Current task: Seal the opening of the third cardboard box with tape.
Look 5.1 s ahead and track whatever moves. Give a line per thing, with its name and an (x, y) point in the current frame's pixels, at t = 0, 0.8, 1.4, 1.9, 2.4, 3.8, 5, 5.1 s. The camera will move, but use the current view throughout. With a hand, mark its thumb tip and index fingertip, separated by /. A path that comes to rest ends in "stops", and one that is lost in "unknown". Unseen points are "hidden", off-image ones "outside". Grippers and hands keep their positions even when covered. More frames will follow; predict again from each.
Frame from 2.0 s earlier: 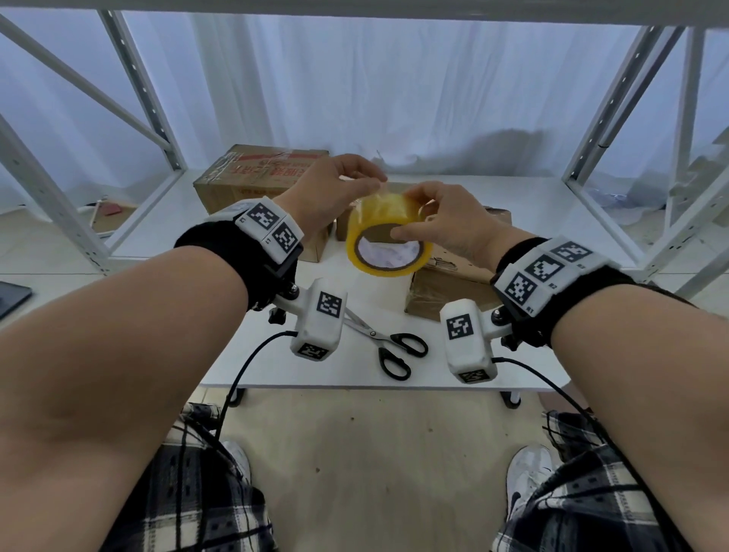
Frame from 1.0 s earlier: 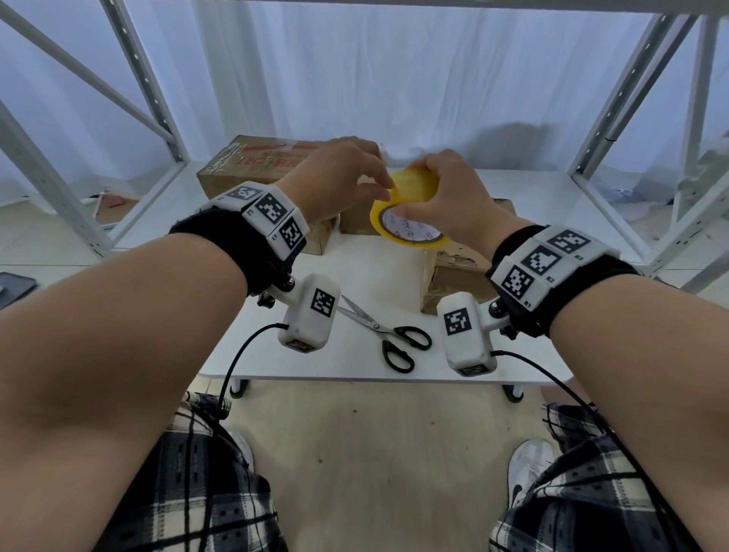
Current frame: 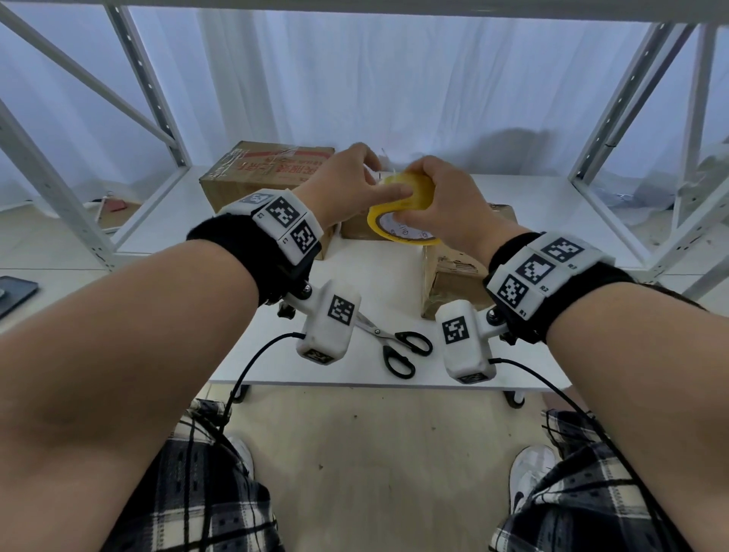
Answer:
yellowish packing tape roll: (404, 211) (406, 207) (404, 210) (403, 211) (407, 206) (410, 213) (381, 235) (380, 232)
left hand: (408, 186)/(379, 170) (382, 179)/(379, 186) (405, 185)/(389, 191) (399, 188)/(385, 193) (377, 179)/(374, 193) (343, 147)/(357, 152) (375, 171)/(382, 164) (385, 191)/(384, 177)
right hand: (389, 216)/(402, 179) (390, 219)/(402, 177) (391, 223)/(399, 184) (389, 227)/(396, 187) (388, 220)/(402, 177) (418, 220)/(433, 186) (403, 179)/(405, 185) (401, 178)/(406, 184)

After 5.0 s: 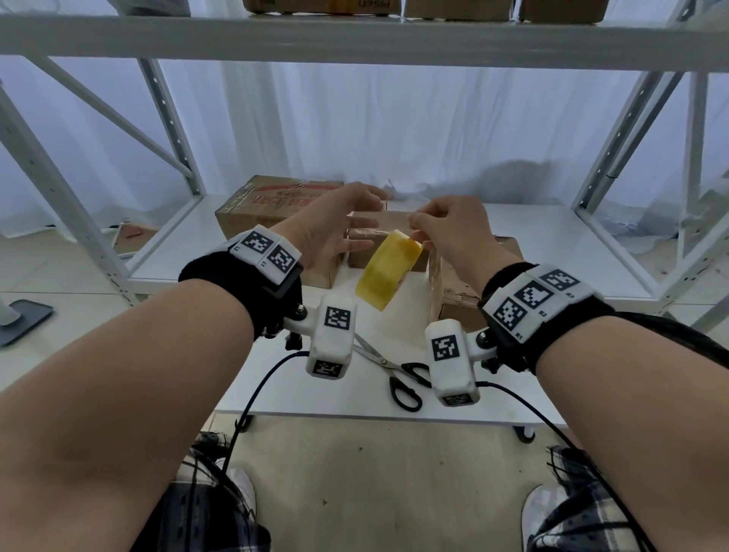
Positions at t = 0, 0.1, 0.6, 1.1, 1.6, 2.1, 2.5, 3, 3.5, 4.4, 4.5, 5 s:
yellowish packing tape roll: (388, 269) (388, 266) (365, 265) (391, 256) (401, 275) (406, 277) (414, 246) (408, 224) stops
left hand: (382, 209)/(389, 202) (392, 227)/(391, 214) (380, 232)/(385, 234) (394, 228)/(393, 222) (403, 270)/(404, 254) (403, 281)/(416, 233) (409, 275)/(423, 198) (404, 261)/(413, 187) (399, 262)/(411, 193) (405, 262)/(412, 191) (403, 260)/(411, 190) (402, 256)/(407, 185)
right hand: (410, 215)/(412, 221) (408, 215)/(413, 221) (422, 226)/(414, 203) (413, 240)/(415, 221) (416, 264)/(421, 231) (409, 255)/(418, 213) (432, 204)/(421, 219) (423, 206)/(415, 206) (420, 231)/(407, 211) (421, 207)/(413, 204) (420, 210)/(413, 204) (415, 221)/(404, 205)

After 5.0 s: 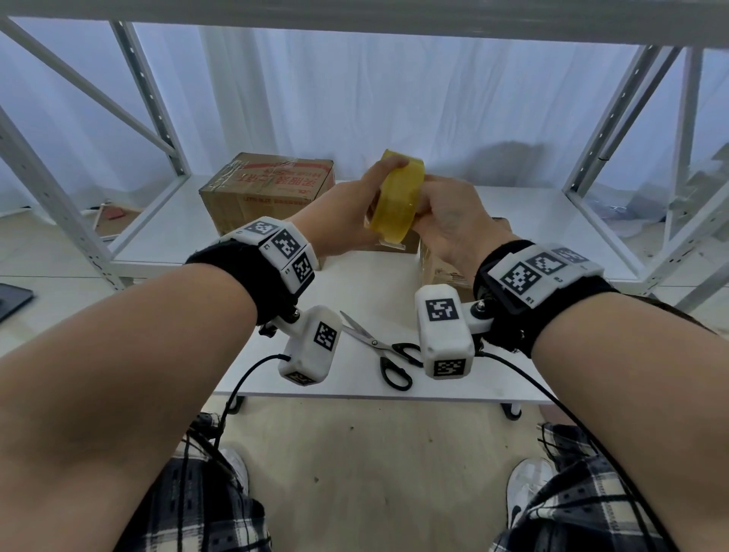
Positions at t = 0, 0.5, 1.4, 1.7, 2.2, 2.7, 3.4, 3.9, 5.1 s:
yellowish packing tape roll: (396, 198) (387, 209) (386, 216) (375, 215) (368, 247) (373, 210) (360, 205) (362, 212) (360, 234)
left hand: (392, 235)/(398, 161) (374, 244)/(401, 173) (373, 248)/(398, 174) (361, 245)/(387, 172) (343, 265)/(397, 211) (363, 188)/(398, 162) (317, 120)/(338, 168) (323, 124)/(344, 176) (337, 132)/(359, 193)
right hand: (406, 199)/(395, 182) (394, 190)/(387, 196) (404, 202)/(399, 193) (408, 197)/(391, 182) (404, 215)/(400, 215) (414, 183)/(413, 189) (397, 189)/(401, 189) (400, 191)/(400, 202) (355, 200)/(381, 195)

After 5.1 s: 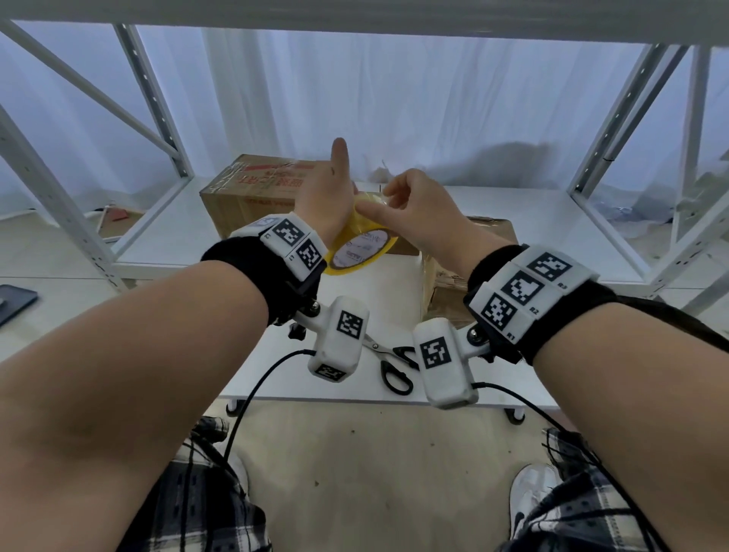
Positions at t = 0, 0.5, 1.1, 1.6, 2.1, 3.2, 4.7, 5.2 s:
yellowish packing tape roll: (360, 237) (365, 237) (322, 243) (309, 281) (296, 278) (321, 279) (344, 239) (354, 225)
left hand: (336, 134)/(359, 195) (381, 224)/(382, 193) (354, 235)/(350, 212) (350, 265)/(332, 250) (339, 274)/(326, 250) (363, 246)/(364, 248) (370, 267)/(356, 208) (363, 247)/(357, 195)
right hand: (354, 202)/(382, 197) (401, 195)/(403, 197) (400, 199)/(378, 196) (362, 223)/(362, 223) (359, 266)/(373, 255) (354, 252)/(335, 219) (361, 225)/(369, 233) (374, 195)/(379, 207)

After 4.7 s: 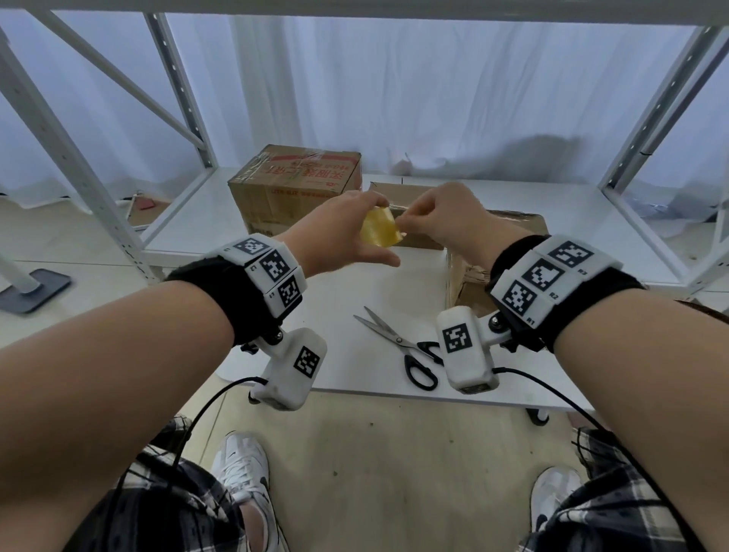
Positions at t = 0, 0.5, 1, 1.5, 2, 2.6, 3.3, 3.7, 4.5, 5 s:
yellowish packing tape roll: (374, 231) (385, 217) (364, 226) (332, 280) (327, 293) (283, 320) (264, 332) (261, 327) (263, 326) (264, 333)
black-handled scissors: (406, 346) (406, 346) (406, 346) (406, 346) (406, 346) (406, 346) (406, 346) (406, 346) (392, 344) (334, 346)
left hand: (400, 259)/(387, 199) (393, 239)/(388, 186) (394, 240)/(375, 192) (365, 233)/(357, 248) (344, 279)/(330, 277) (304, 303)/(288, 297) (292, 308)/(285, 304) (297, 297)/(281, 295) (281, 319)/(286, 291) (288, 313)/(284, 291)
right hand: (392, 217)/(399, 226) (407, 187)/(410, 199) (404, 162)/(416, 180) (391, 221)/(389, 222) (375, 289)/(370, 285) (331, 302)/(322, 299) (298, 351)/(304, 310) (374, 317)/(368, 301) (392, 354)/(403, 360) (343, 353)/(343, 361)

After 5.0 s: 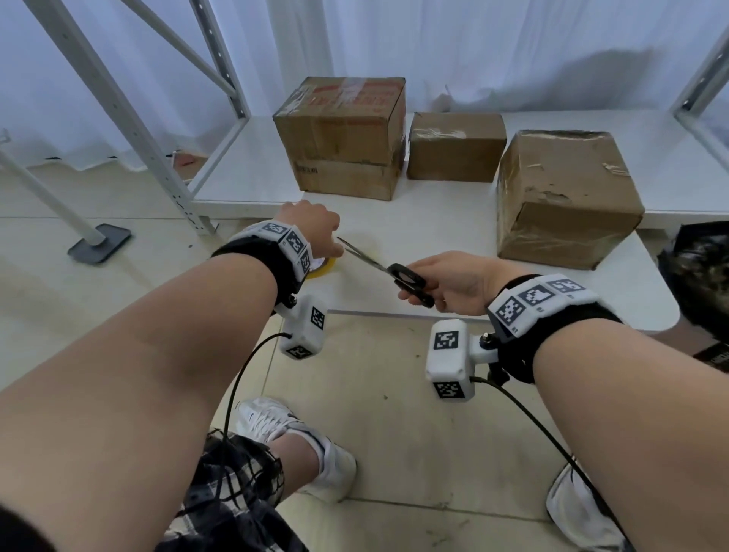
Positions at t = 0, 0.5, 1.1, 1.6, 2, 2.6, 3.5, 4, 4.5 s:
yellowish packing tape roll: (319, 264) (318, 264) (330, 256) (329, 256) (302, 266) (268, 274) (355, 255) (457, 194) (486, 192)
black-handled scissors: (390, 271) (378, 283) (364, 268) (367, 271) (361, 271) (376, 252) (419, 265) stops
left hand: (341, 244)/(334, 225) (342, 242)/(338, 231) (333, 234)/(323, 230) (331, 244)/(321, 239) (312, 250)/(298, 244) (286, 242)/(271, 245) (395, 208)/(387, 214) (477, 145)/(472, 163) (534, 151)/(482, 175)
right hand: (399, 276)/(398, 287) (363, 260)/(373, 303) (353, 258)/(357, 283) (351, 260)/(359, 283) (344, 265)/(355, 288) (372, 260)/(370, 265) (392, 211)/(394, 215) (501, 123)/(501, 134) (575, 121)/(574, 133)

